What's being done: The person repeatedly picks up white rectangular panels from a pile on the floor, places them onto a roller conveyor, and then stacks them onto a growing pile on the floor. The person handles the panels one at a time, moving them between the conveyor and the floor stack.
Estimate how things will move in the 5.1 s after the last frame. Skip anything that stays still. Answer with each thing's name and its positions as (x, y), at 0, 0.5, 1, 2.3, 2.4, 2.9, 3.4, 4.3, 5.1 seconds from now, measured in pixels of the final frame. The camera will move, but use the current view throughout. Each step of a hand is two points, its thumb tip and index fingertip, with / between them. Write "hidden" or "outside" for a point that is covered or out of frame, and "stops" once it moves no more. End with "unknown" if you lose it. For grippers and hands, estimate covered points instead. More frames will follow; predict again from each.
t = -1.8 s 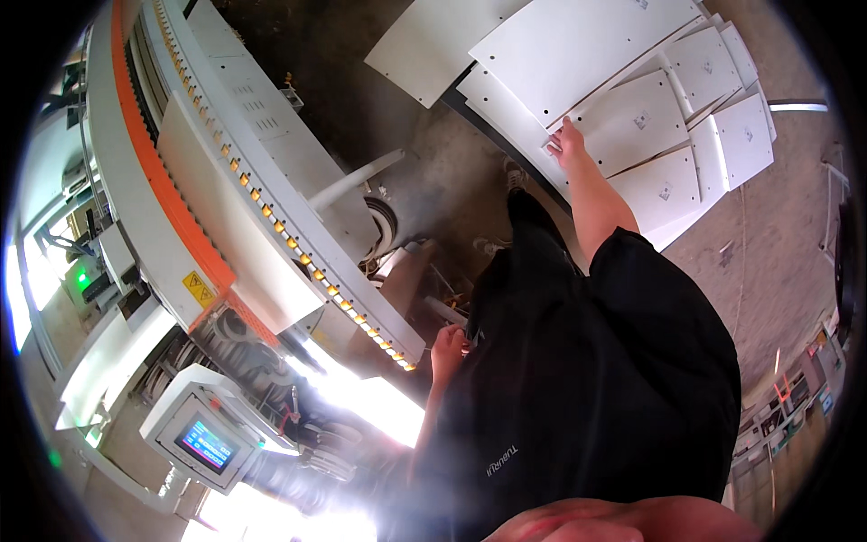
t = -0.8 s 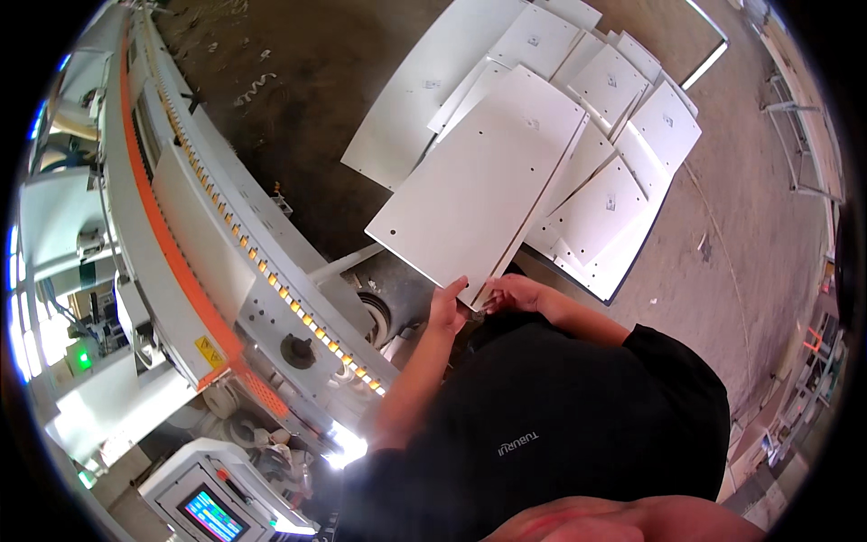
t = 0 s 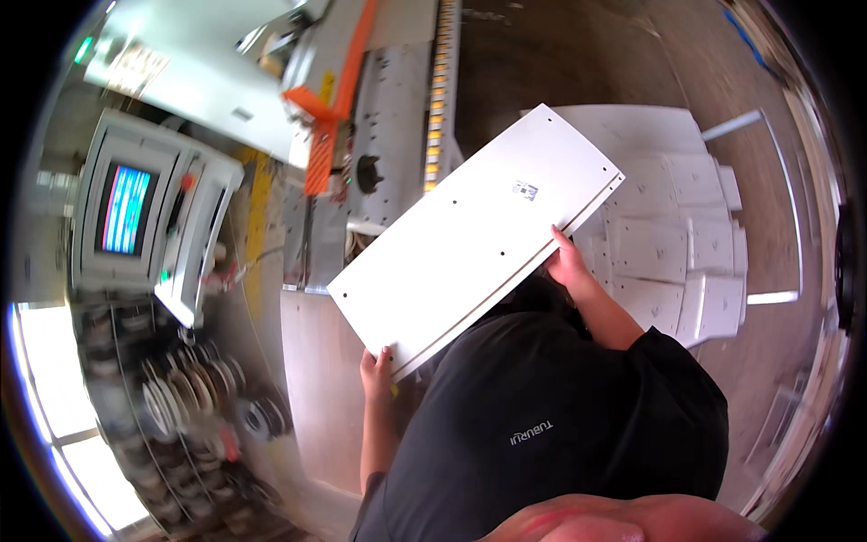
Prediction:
grooved white panel: (474, 237) (358, 289) (347, 281) (354, 199) (358, 190) (387, 134) outside stops
long wide white panel: (630, 126) (630, 126) (630, 126) (630, 126) (630, 126) (630, 126) (630, 126) (617, 123) (610, 129)
left hand: (387, 349)/(385, 347) (393, 407)/(355, 408) (407, 304)/(383, 282) (400, 222)/(385, 198) (401, 232)/(387, 211) (394, 251)/(382, 232) (487, 167)/(486, 157) (531, 154)/(525, 156) (534, 158)/(528, 158)
right hand: (554, 227)/(539, 223) (419, 237)/(420, 245) (471, 263)/(470, 267) (564, 287)/(563, 288) (569, 285)/(567, 287) (584, 266)/(584, 268) (600, 264)/(596, 268) (587, 309)/(584, 319) (601, 294)/(594, 301)

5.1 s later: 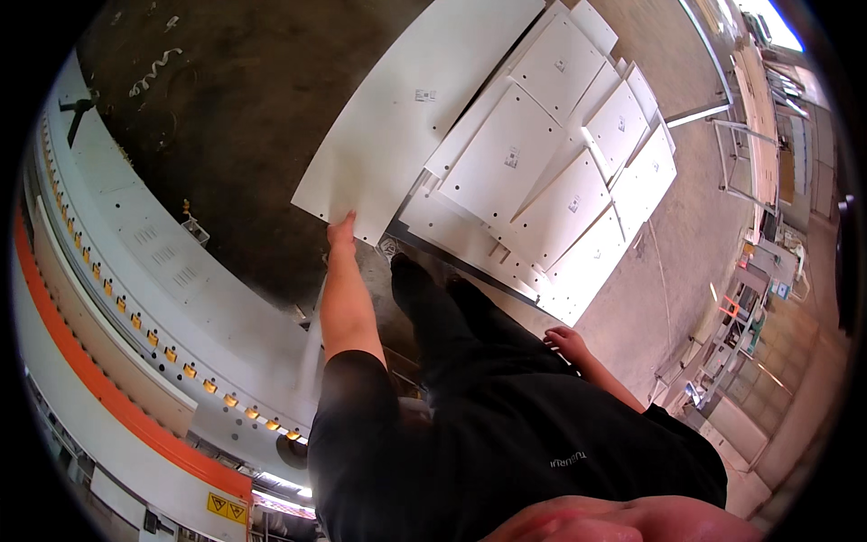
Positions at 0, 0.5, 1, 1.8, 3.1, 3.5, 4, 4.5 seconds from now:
long wide white panel: (410, 102) (415, 111) (464, 286) (443, 507) outside outside (403, 535) outside
left hand: (352, 212)/(346, 214) (339, 243)/(331, 233) (416, 412)/(397, 391) (449, 511)/(456, 507) (500, 492)/(505, 489) (499, 488)/(502, 486) (486, 488)/(468, 500) (462, 489)/(444, 499)
right hand: (548, 332)/(544, 334) (526, 321)/(523, 323) (484, 247)/(465, 253) (448, 378)/(424, 368) (418, 495)/(397, 469) (402, 493)/(382, 463) (359, 480)/(342, 456) (452, 379)/(448, 369)

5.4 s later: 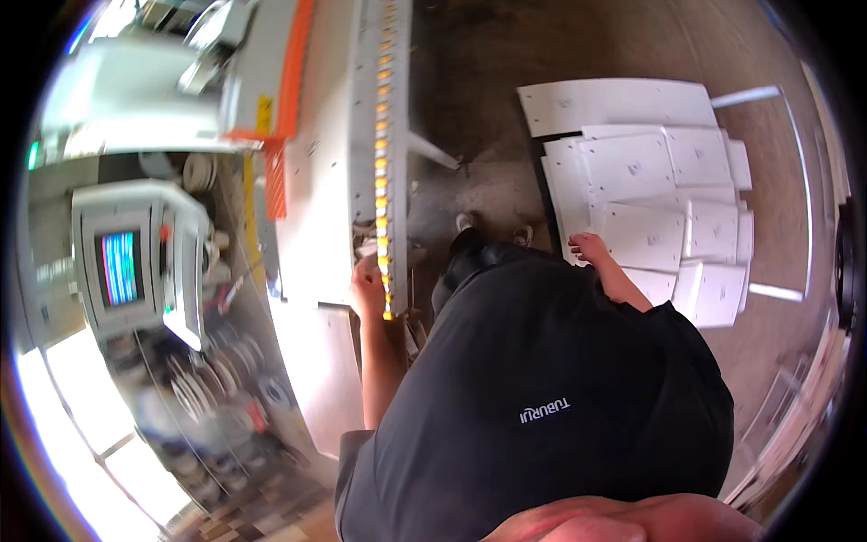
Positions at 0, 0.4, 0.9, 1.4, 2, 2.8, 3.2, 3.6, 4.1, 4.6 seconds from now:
long wide white panel: (318, 156) outside outside outside outside hidden hidden hidden hidden hidden
long narrow white panel: (616, 103) (616, 103) (622, 104) (632, 84) (625, 82) (446, 225) (359, 284) (316, 319) (324, 302) (319, 285)
left hand: (383, 266)/(371, 258) (492, 173)/(489, 177) (533, 127)/(531, 131) (557, 106)/(556, 106) (538, 119)/(544, 108) (350, 357)/(354, 360) (347, 406)/(353, 407) (343, 402)/(329, 404) (350, 286)/(333, 267) (348, 277)/(329, 258)
right hand: (574, 242)/(572, 241) (581, 290)/(583, 283) (557, 308)/(551, 313) (556, 299)/(551, 304) (638, 166)/(621, 161) (533, 169)/(519, 165) (408, 217)/(407, 214) (355, 262)/(356, 258) (447, 256)/(445, 252) (562, 303)/(562, 294)

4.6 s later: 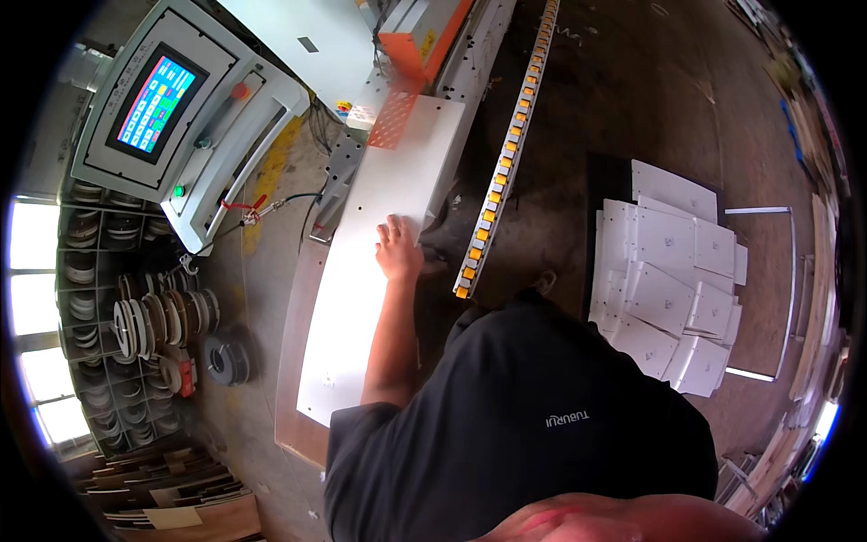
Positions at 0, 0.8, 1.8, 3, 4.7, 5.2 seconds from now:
long narrow white panel: (373, 244) (382, 217) (426, 144) (663, 22) (663, 22) hidden
short narrow white panel: (675, 188) (675, 188) (675, 188) (675, 188) (716, 167) (666, 189)
left hand: (414, 246)/(403, 218) (415, 245)/(409, 231) (419, 231)/(408, 216) (600, 192)/(598, 196) (601, 160)/(602, 159) (472, 232)/(479, 228)
right hand: (586, 339)/(586, 332) (562, 292)/(561, 287) (580, 274)/(576, 274) (600, 329)/(592, 330) (654, 270)/(644, 273) (623, 201)/(611, 196)

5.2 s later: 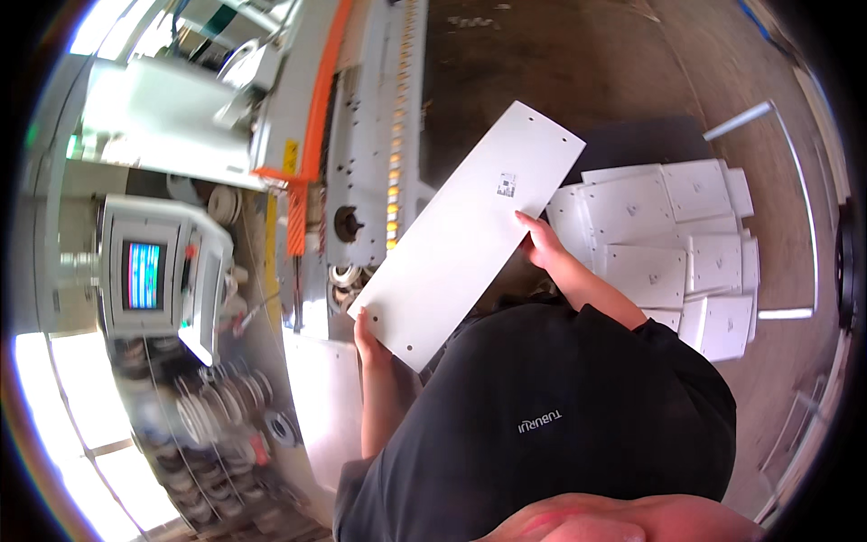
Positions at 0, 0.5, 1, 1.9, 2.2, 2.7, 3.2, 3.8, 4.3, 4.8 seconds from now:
short narrow white panel: (467, 230) (330, 307) (282, 331) (260, 315) (244, 317) stops
red-handled air blow gun: (241, 322) (241, 322) (241, 322) (241, 322) (241, 322) (241, 328) (271, 307) (547, 356) (521, 312) (464, 390)
left hand: (364, 308)/(379, 297) (354, 380)/(352, 376) (354, 347)/(337, 336) (349, 283)/(342, 269) (293, 294)/(290, 290) (247, 331)/(246, 332) (278, 302)/(279, 293) (541, 358)/(538, 343) (516, 322)/(511, 311) (460, 391)/(463, 380)
right hand: (519, 212)/(511, 209) (383, 272)/(382, 271) (369, 288)/(369, 288) (534, 311)/(536, 308) (513, 301)/(515, 297) (550, 353)/(554, 347) (543, 349)/(545, 343) (571, 423)/(569, 422) (582, 409)/(582, 406) (601, 368)/(594, 369)

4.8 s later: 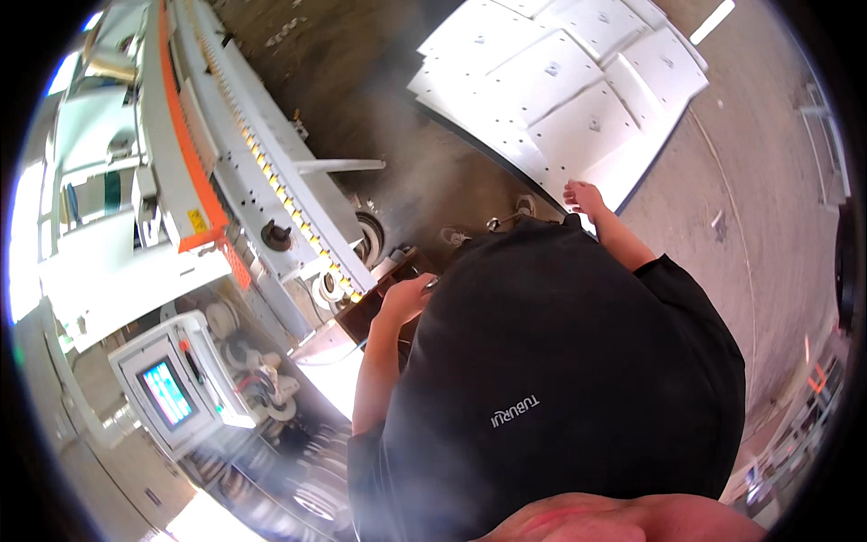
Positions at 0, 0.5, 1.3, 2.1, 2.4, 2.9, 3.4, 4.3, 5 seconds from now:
small white panel with corner holes: (585, 135) (585, 135) (585, 135) (585, 135) (582, 129) (576, 108) (418, 66) (289, 209) (266, 275)
red-handled air blow gun: (428, 286) (276, 367) (250, 374) hidden hidden hidden hidden (244, 376) (244, 376)
left hand: (436, 292)/(434, 281) (309, 356)/(302, 355) (261, 371)/(265, 375) (449, 185)/(450, 173) (469, 133)/(471, 124) (465, 193)/(466, 194) (441, 136)/(448, 126) (320, 261)/(325, 255) (315, 301)/(319, 291)
right hand: (571, 181)/(567, 188) (491, 189)/(502, 196) (500, 196)/(507, 199) (570, 184)/(575, 195) (584, 176)/(583, 194) (574, 175)/(590, 167) (464, 135)/(458, 139) (339, 162)/(340, 170) (404, 156)/(416, 160)

